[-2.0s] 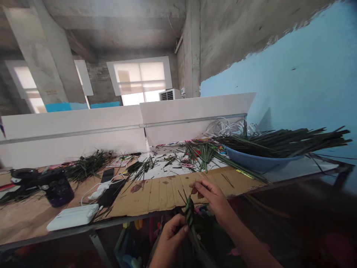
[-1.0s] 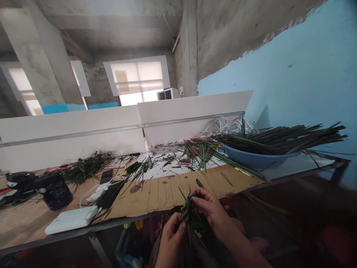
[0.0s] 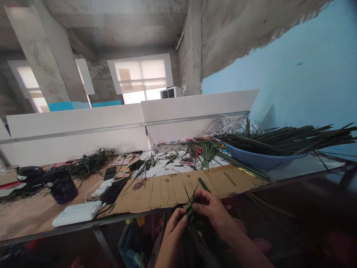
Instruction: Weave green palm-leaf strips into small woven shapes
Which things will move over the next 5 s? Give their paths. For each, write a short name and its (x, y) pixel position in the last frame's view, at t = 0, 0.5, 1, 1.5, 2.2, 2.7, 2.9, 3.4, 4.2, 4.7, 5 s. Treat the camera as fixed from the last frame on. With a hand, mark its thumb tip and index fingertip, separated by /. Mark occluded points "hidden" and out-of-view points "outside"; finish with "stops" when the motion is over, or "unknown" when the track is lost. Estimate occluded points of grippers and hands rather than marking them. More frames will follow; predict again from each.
woven palm-leaf figure: (190, 208) (192, 203) (191, 203) (192, 205) (191, 208) (190, 207) (189, 207) (193, 202) (189, 204) (174, 200) (167, 199)
left hand: (187, 215)/(189, 217) (193, 217)/(199, 217) (191, 215)/(192, 218) (190, 214)/(192, 223) (190, 214)/(194, 216) (205, 224)/(204, 216) (198, 224)/(201, 215) (192, 224)/(190, 213) (184, 213)/(186, 199) (176, 206)/(172, 197) (172, 205)/(165, 198)
right hand: (193, 205)/(193, 202) (194, 195)/(196, 192) (193, 196)/(195, 194) (194, 197)/(195, 195) (193, 198)/(194, 197) (192, 198)/(193, 197) (192, 198)/(193, 197) (195, 194)/(197, 193) (193, 199)/(193, 196) (205, 181)/(205, 181) (202, 182)/(206, 185)

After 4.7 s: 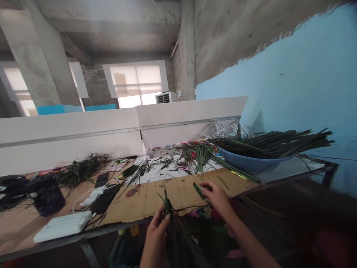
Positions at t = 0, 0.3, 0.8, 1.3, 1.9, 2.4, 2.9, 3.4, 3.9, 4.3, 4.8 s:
woven palm-leaf figure: (168, 207) (161, 207) (160, 210) (162, 213) (167, 215) (170, 215) (171, 216) (170, 216) (172, 217) (175, 220) (176, 222)
short green palm-leaf strip: (199, 191) (194, 191) (190, 191) (179, 213) (182, 222) (187, 224) (185, 224) (184, 226) (187, 226) (191, 224) (193, 226)
left hand: (170, 214)/(166, 204) (166, 213)/(159, 205) (166, 214)/(158, 210) (169, 214)/(161, 210) (174, 218)/(164, 209) (170, 218)/(167, 209) (171, 218)/(168, 210) (172, 219)/(168, 208) (174, 222)/(173, 213) (177, 225)/(174, 217) (180, 228)/(175, 223)
right hand: (199, 186)/(199, 186) (196, 187)/(200, 190) (195, 193)/(198, 196) (188, 214)/(192, 217) (187, 225)/(181, 225) (184, 222)/(176, 217) (185, 224)/(175, 218) (185, 225)/(174, 218) (186, 222)/(177, 219) (187, 221)/(182, 222) (187, 223)/(183, 226)

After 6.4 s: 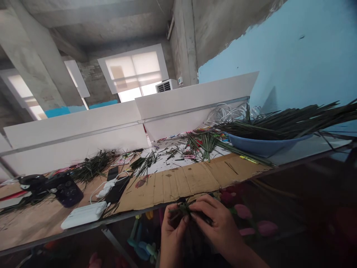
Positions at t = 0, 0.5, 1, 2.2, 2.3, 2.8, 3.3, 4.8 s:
right hand: (195, 211)/(188, 211) (196, 212)/(187, 211) (195, 212)/(186, 210) (196, 215)/(187, 215) (196, 217)/(188, 216) (196, 215)/(191, 215) (196, 219)/(188, 217) (199, 215)/(196, 218)

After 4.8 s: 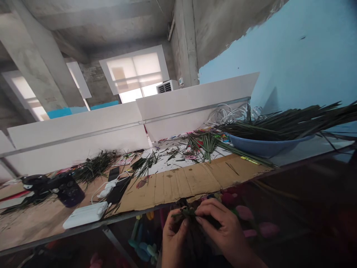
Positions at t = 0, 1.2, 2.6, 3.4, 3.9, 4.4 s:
left hand: (188, 218)/(185, 213) (187, 219)/(183, 210) (188, 219)/(185, 215) (184, 214)/(179, 211) (188, 219)/(182, 206) (187, 218)/(179, 206)
right hand: (199, 216)/(197, 219) (197, 221)/(189, 215) (197, 218)/(197, 224) (197, 215)/(193, 217) (199, 211)/(196, 213) (198, 212)/(194, 211)

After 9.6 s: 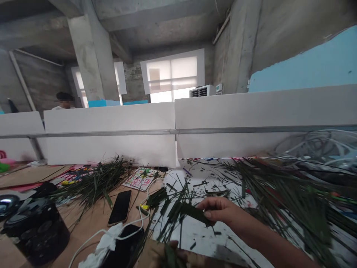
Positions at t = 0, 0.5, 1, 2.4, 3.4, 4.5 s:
woven palm-leaf figure: hidden (237, 233) (232, 229) (240, 236) (243, 242) (243, 242)
short green palm-leaf strip: (197, 214) (250, 232) (261, 226) (266, 250) (269, 258) (271, 256)
right hand: (203, 214)/(198, 210) (257, 236)/(245, 225) (263, 230)/(251, 223) (265, 249)/(253, 245) (266, 251)/(252, 246) (266, 247)/(264, 256)

